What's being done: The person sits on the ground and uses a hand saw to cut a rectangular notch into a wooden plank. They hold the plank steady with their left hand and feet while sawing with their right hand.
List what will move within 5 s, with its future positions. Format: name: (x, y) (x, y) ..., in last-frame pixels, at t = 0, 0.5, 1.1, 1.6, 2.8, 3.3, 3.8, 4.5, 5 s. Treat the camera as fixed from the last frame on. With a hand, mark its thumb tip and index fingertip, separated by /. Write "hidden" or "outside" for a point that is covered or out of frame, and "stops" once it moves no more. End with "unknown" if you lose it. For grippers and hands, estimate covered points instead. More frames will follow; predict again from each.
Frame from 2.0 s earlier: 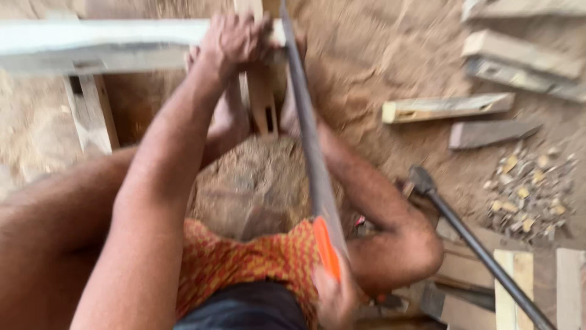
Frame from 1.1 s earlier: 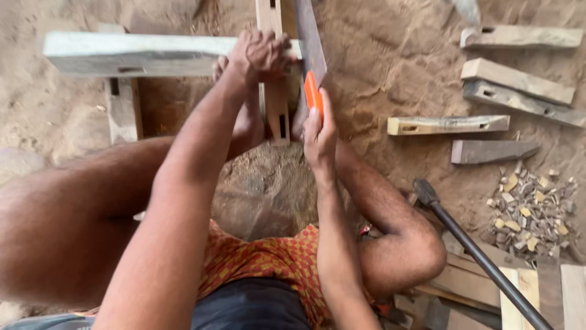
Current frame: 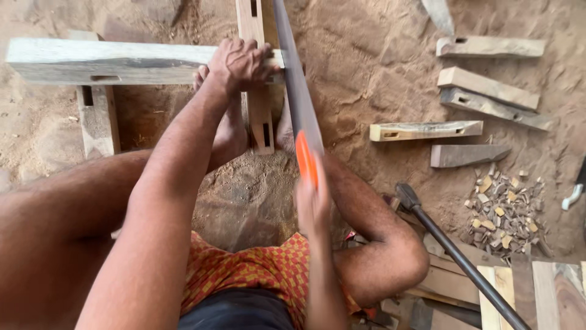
hand saw with orange handle: (299, 96) (316, 172) (319, 187) (317, 183) (311, 156) (324, 198) (300, 98) (307, 128) (292, 51)
right hand: (304, 183)/(315, 159) (326, 273)/(336, 246) (329, 289)/(335, 260) (326, 276)/(338, 249) (319, 239)/(329, 214) (345, 323)/(351, 287) (310, 184)/(319, 159) (315, 225)/(327, 204) (301, 131)/(303, 108)

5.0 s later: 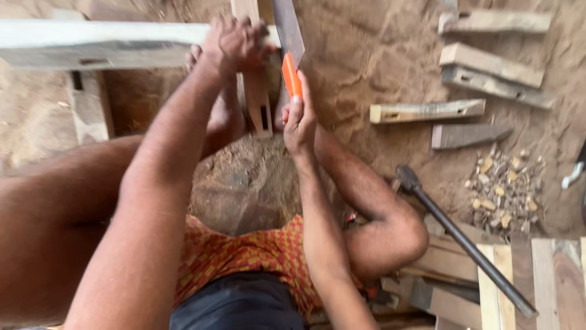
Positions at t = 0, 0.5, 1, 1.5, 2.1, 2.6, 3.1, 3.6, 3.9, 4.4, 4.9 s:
hand saw with orange handle: (287, 27) (313, 181) (285, 30) (285, 51) (305, 175) (286, 43) (300, 139) (306, 183) (281, 26) (306, 167) (310, 168)
left hand: (273, 52)/(261, 22) (270, 48)/(257, 28) (270, 49)/(260, 22) (269, 50)/(258, 23) (256, 49)/(262, 17) (247, 52)/(260, 26) (253, 57)/(259, 28) (249, 54)/(259, 27) (254, 50)/(262, 20) (255, 58)/(261, 17) (233, 45)/(252, 13)
right hand: (299, 112)/(300, 89) (331, 300)/(335, 269) (295, 123)/(298, 99) (295, 147)/(299, 125) (323, 296)/(330, 264) (297, 130)/(300, 105) (319, 236)/(327, 213) (325, 286)/(325, 256) (293, 122)/(295, 99) (322, 275)/(327, 247) (324, 276)/(333, 241)

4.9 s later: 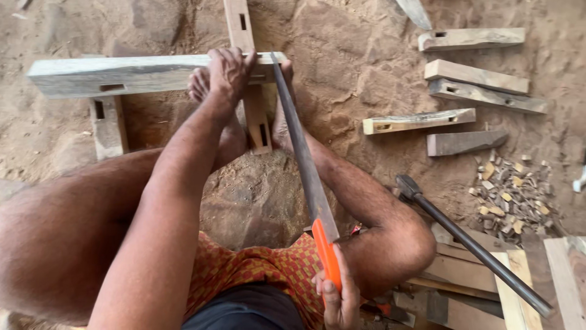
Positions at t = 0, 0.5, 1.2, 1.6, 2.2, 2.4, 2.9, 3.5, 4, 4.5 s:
hand saw with orange handle: (309, 179) (310, 179) (287, 93) (289, 99) (287, 121) (277, 65) (279, 93) (278, 105) (301, 178) (301, 176)
long pale wooden plank with mortise: (157, 74) (157, 82) (156, 82) (157, 82) (161, 83) (153, 82) (151, 88) (148, 86) (156, 90) (156, 87)
left hand: (235, 77)/(251, 49) (236, 75)/(245, 56) (238, 75)/(249, 55) (242, 78)/(248, 60) (240, 78)/(246, 56) (238, 78)/(249, 53) (227, 83)/(238, 66) (228, 85)/(242, 63) (233, 80)/(244, 63) (233, 79)/(250, 60)
right hand: (330, 284)/(337, 250) (336, 290)/(341, 259) (303, 178)/(307, 154) (305, 188)/(312, 165) (303, 208)/(310, 183) (289, 134)/(292, 113) (291, 165)/(296, 144) (290, 187)/(294, 167) (320, 268)/(325, 243) (324, 264)/(327, 240)

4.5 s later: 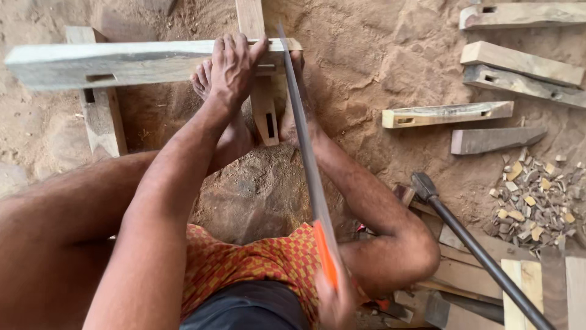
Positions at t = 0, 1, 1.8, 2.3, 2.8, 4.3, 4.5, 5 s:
hand saw with orange handle: (309, 170) (287, 28) (303, 101) (292, 39) (295, 74) (294, 80) (314, 190) (301, 149)
left hand: (240, 55)/(260, 33) (253, 50)/(263, 28) (252, 59)/(259, 39) (255, 56)/(267, 25) (252, 60)/(265, 30) (241, 60)/(257, 33) stops
right hand: (327, 264)/(332, 239) (301, 122)/(304, 102) (320, 196)/(321, 175) (302, 126)/(304, 103) (307, 169)/(312, 147) (303, 171)/(308, 148) (329, 287)/(337, 263) (317, 241)/(322, 215)

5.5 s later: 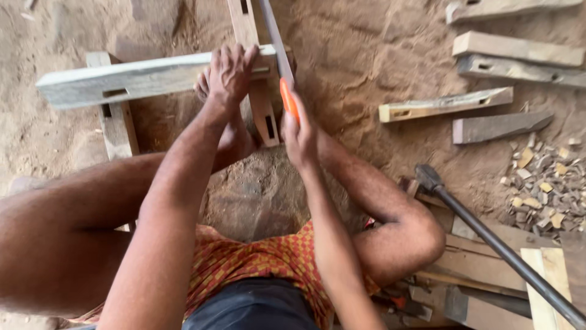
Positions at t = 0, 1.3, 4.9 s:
hand saw with orange handle: (278, 48) (284, 68) (277, 91)
left hand: (239, 68)/(252, 45) (243, 74)/(251, 55) (255, 81)/(256, 57)
right hand: (293, 127)/(294, 107) (300, 150)/(302, 131) (289, 154)/(291, 132)

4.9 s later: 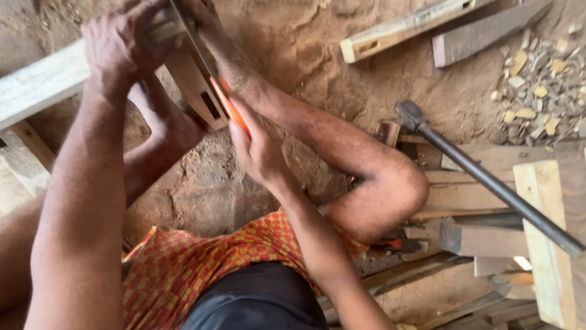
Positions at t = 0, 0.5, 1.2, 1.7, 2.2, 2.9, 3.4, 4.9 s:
hand saw with orange handle: (201, 50) (224, 100) (198, 55) (246, 146) (258, 151) (253, 141) (227, 111) (240, 108)
long pale wooden plank with mortise: (55, 78) (54, 72) (43, 75) (52, 74) (43, 75) (42, 77) (47, 72) (43, 79)
left hand: (175, 40)/(163, 7) (178, 34)/(174, 1) (176, 37)/outside (166, 35)/(162, 15) (173, 39)/(168, 8) (179, 38)/outside (181, 31)/outside (176, 35)/outside
right hand: (241, 127)/(237, 99) (270, 191)/(270, 165) (235, 134)/(234, 106) (290, 236)/(290, 211) (300, 247)/(300, 223) (155, 23)/outside (165, 46)/outside (277, 188)/(274, 169)

